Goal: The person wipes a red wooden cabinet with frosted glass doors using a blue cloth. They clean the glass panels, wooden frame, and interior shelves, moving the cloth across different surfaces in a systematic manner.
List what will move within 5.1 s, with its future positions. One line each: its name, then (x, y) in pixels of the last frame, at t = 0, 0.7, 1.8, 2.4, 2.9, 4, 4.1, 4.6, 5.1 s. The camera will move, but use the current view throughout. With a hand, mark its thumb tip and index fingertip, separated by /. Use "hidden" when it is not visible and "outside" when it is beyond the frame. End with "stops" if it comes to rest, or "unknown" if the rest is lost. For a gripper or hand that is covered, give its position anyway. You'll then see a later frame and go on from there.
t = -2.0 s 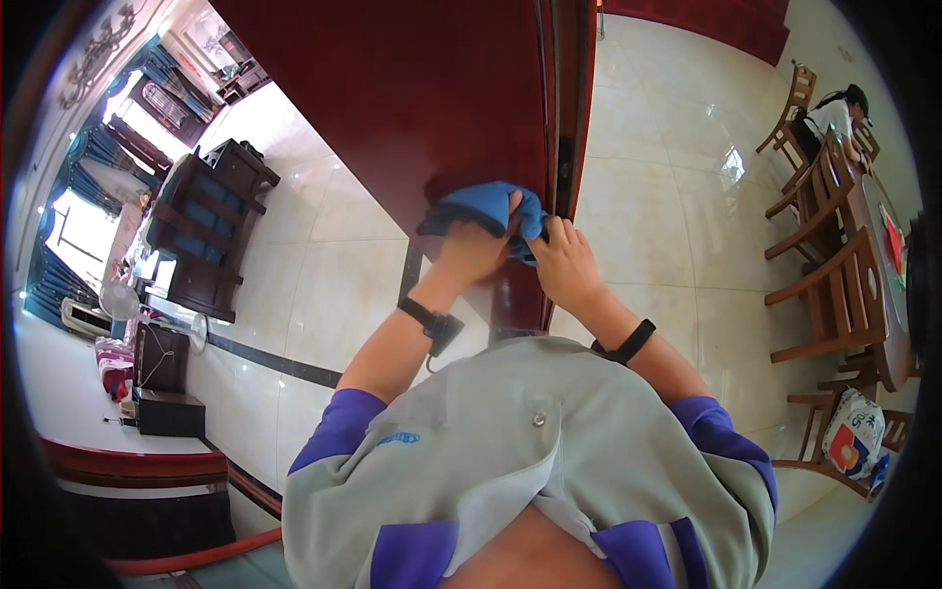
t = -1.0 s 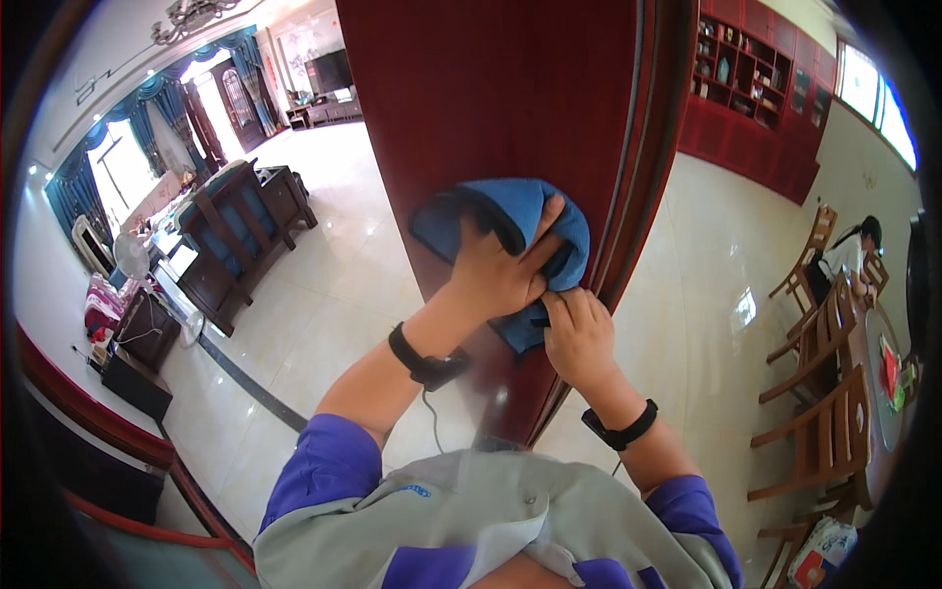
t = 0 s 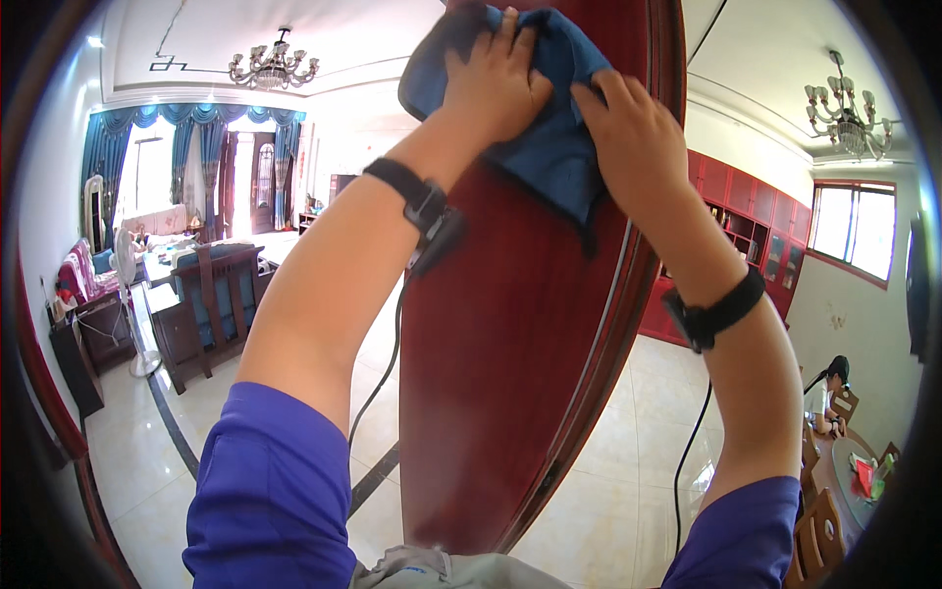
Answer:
blue cloth with black trim: (523, 110) (480, 307) (445, 423) (439, 526) (468, 444) (493, 465) (490, 499) (453, 526) (469, 491)
left hand: (536, 75)/(525, 23) (492, 343)/(492, 291) (466, 442)/(443, 404) (454, 537)/(450, 534) (490, 463)/(464, 433) (515, 494)/(517, 472) (516, 518)/(518, 502) (465, 551)/(467, 537) (491, 506)/(499, 487)
right hand: (595, 118)/(585, 93) (521, 372)/(506, 340) (476, 455)/(471, 443) (444, 542)/(436, 532) (523, 476)/(506, 466) (533, 490)/(519, 483) (515, 511)/(504, 506) (480, 548)/(473, 543) (490, 518)/(482, 507)

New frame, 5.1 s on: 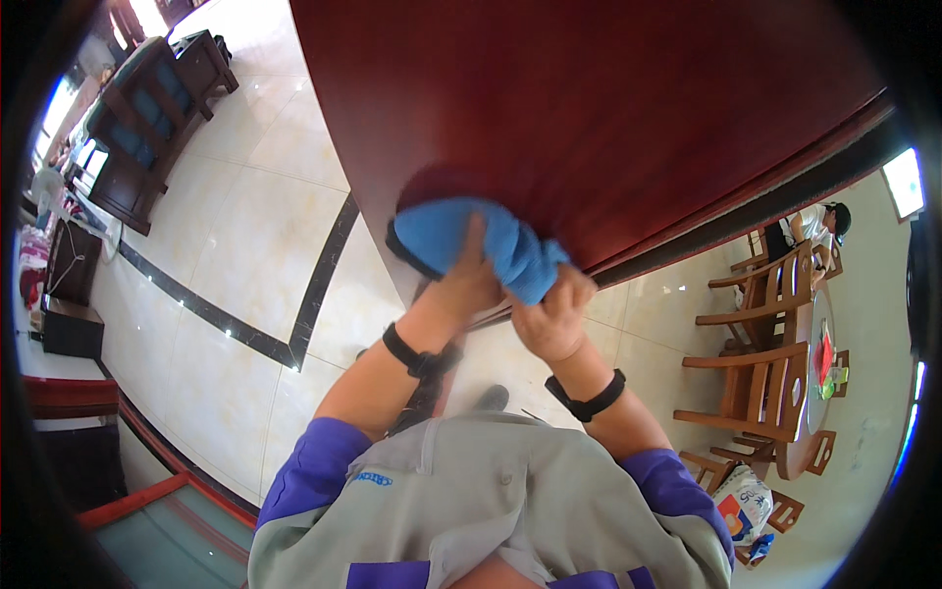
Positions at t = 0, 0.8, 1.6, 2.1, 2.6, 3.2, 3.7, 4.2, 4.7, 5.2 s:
blue cloth with black trim: (478, 243) (645, 177) (599, 182) (576, 184) (609, 104) (615, 68) (603, 114) (675, 33) hidden hidden
left hand: (509, 259)/(522, 233) (634, 223)/(674, 150) (647, 243)/(652, 195) (622, 222)/(626, 168) (641, 135)/(639, 96) (619, 96)/(627, 65) (597, 169)/(600, 149) (671, 124)/(685, 95) unknown
right hand: (515, 289)/(504, 275) (641, 263)/(684, 233) (574, 246)/(590, 189) (567, 224)/(570, 183) (604, 106)/(603, 86) (610, 93)/(628, 48) (620, 147)/(619, 137) (656, 80)/(678, 58) unknown

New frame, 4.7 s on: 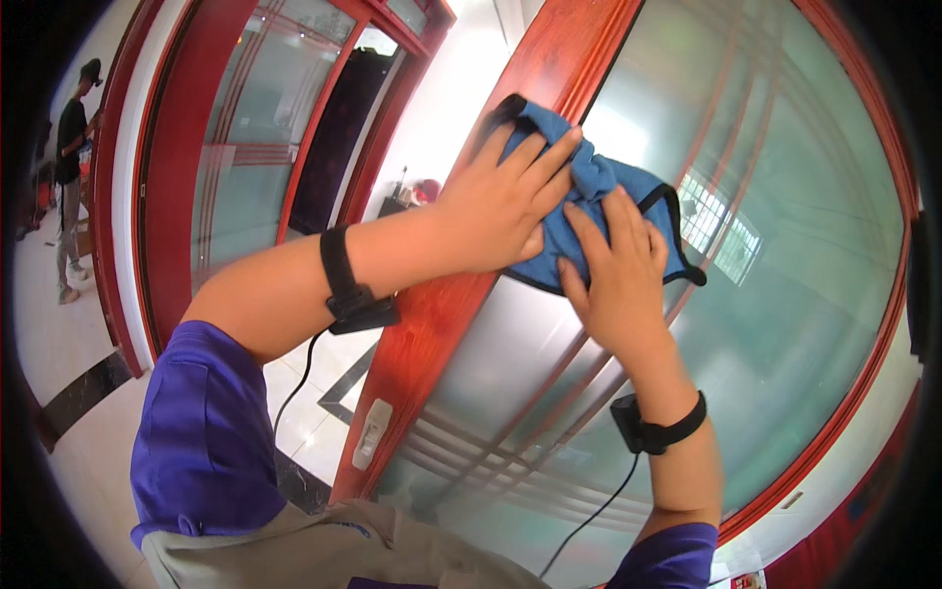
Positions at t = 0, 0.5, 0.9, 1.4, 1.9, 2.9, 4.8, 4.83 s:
blue cloth with black trim: (586, 199) (654, 58) (612, 149) (664, 343) (778, 289) (644, 176) (827, 381) (825, 383)
left hand: (530, 219)/(554, 171) (613, 61)/(628, 9) (570, 162)/(590, 103) (602, 377)/(638, 336) (753, 297)/(784, 257) (594, 203)/(618, 135) (818, 397)/(840, 370) (816, 399)/(838, 373)
right hand: (572, 265)/(576, 208) (650, 92)/(660, 52) (611, 185)/(624, 134) (658, 381)/(666, 353) (777, 314)/(792, 282) (639, 171)/(660, 127) (827, 387)/(844, 376) (826, 388)/(842, 378)

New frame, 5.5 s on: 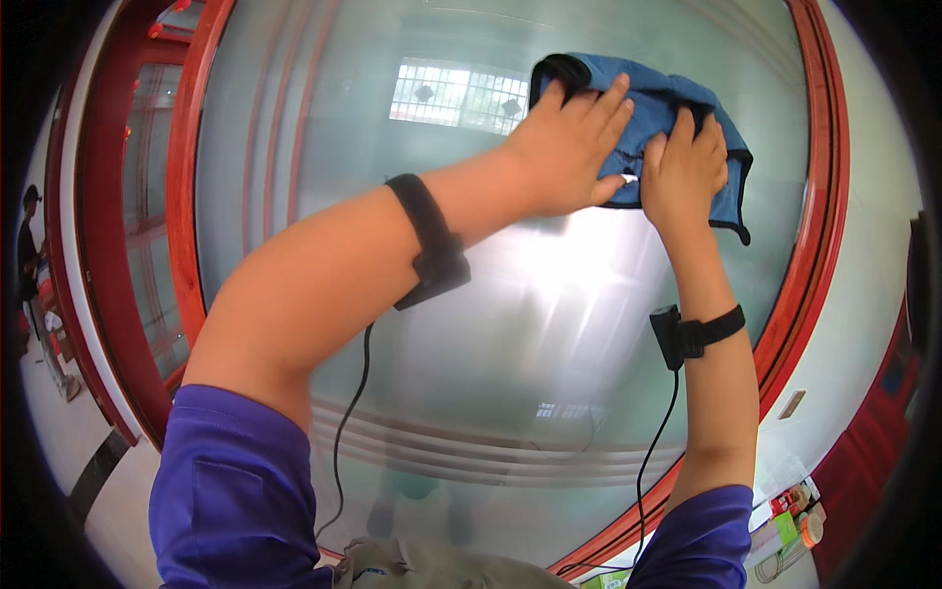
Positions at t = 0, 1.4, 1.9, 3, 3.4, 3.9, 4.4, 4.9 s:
blue cloth with black trim: (643, 135) (687, 119) (710, 134) (751, 292) (721, 357) (734, 210) (724, 347) (646, 466)
left hand: (612, 174)/(622, 100) (666, 151)/(672, 91) (695, 172)/(702, 117) (733, 319)/(755, 281) (681, 384)/(714, 348) (715, 229)/(734, 183) (698, 378)/(721, 338) (611, 489)/(634, 470)
right hand: (657, 133)/(684, 106) (685, 128)/(707, 99) (709, 140)/(729, 112) (750, 302)/(776, 292) (725, 357)/(752, 347) (737, 216)/(763, 195) (721, 362)/(747, 346) (633, 476)/(657, 471)

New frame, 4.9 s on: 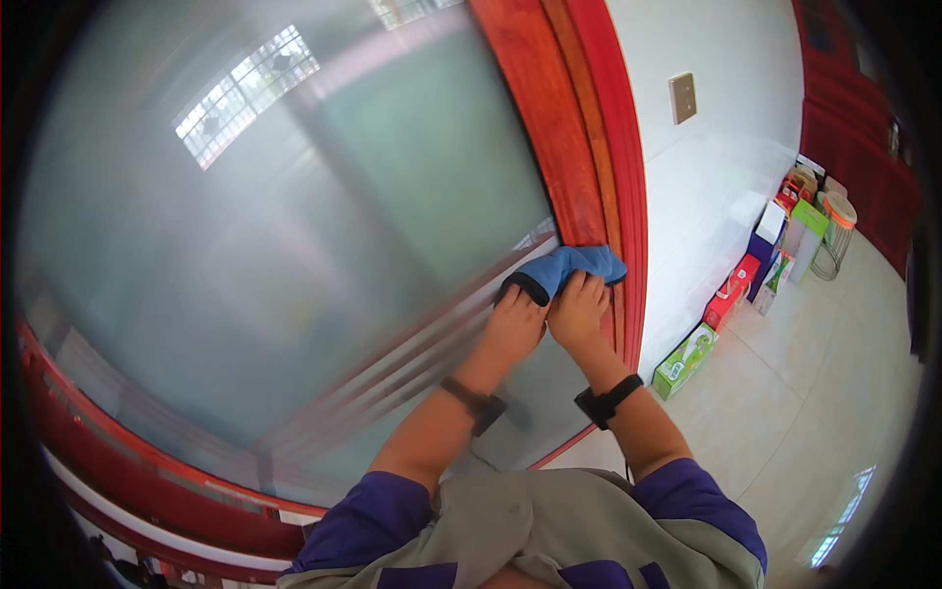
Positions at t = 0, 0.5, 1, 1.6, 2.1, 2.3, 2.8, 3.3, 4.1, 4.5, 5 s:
blue cloth with black trim: (562, 271) (350, 181) (369, 300) (296, 346) (206, 357) (293, 412) (245, 430) (256, 456) (251, 467) (303, 469) (333, 473)
left hand: (544, 319)/(549, 285) (349, 238)/(320, 186) (369, 335)/(353, 310) (318, 393)/(290, 362) (223, 385)/(188, 374) (316, 439)/(287, 429) (266, 443)/(240, 436) (267, 458)/(253, 456) (265, 481)/(249, 475) (308, 480)/(294, 470) (341, 481)/(316, 468)
right hand: (556, 291)/(580, 267) (372, 195)/(369, 128) (376, 312)/(366, 279) (300, 357)/(277, 336) (217, 356)/(190, 335) (297, 411)/(282, 403) (263, 436)/(248, 436) (276, 468)/(255, 465) (263, 472)/(247, 463) (338, 473)/(319, 469) (370, 473)/(359, 469)

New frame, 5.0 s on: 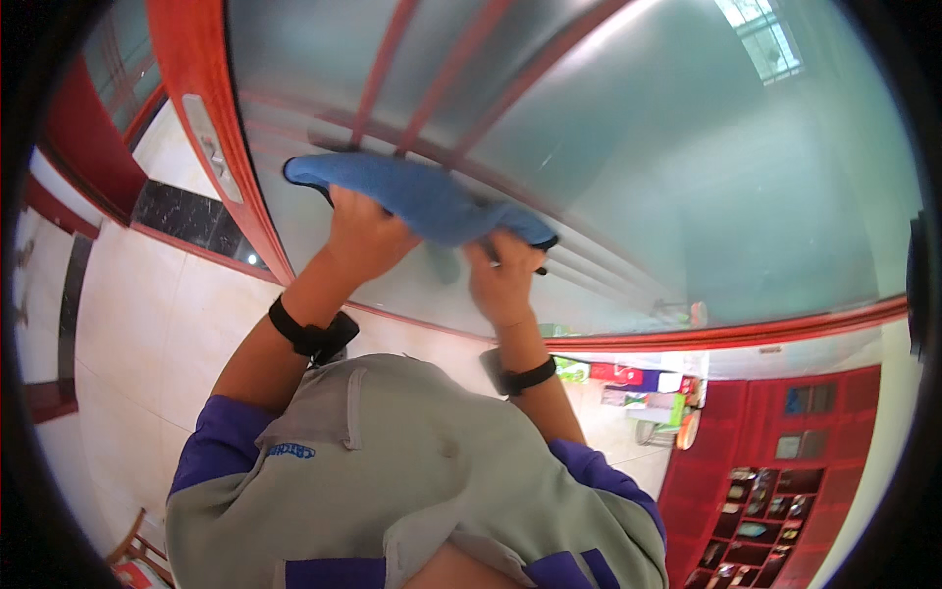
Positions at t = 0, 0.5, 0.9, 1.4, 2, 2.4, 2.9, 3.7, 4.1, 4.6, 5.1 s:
blue cloth with black trim: (419, 199) (519, 262) (519, 282) (635, 276) (617, 298) (631, 292) (685, 279) (719, 299) (683, 305) (640, 305) (742, 319)
left hand: (422, 220)/(436, 180) (528, 262)/(533, 258) (530, 302)/(538, 285) (630, 295)/(645, 279) (609, 315)/(632, 306) (596, 308)/(618, 289) (652, 291)/(679, 272) (696, 307)/(721, 301) (669, 316)/(689, 316) (628, 319)/(651, 317) (718, 315)/(742, 309)
right hand: (466, 250)/(464, 234) (547, 268)/(545, 267) (533, 301)/(532, 300) (630, 295)/(633, 299) (609, 307)/(622, 297) (636, 314)/(651, 309) (683, 300)/(700, 301) (711, 307)/(727, 307) (679, 309)/(688, 313) (635, 316)/(641, 315) (737, 332)/(754, 331)

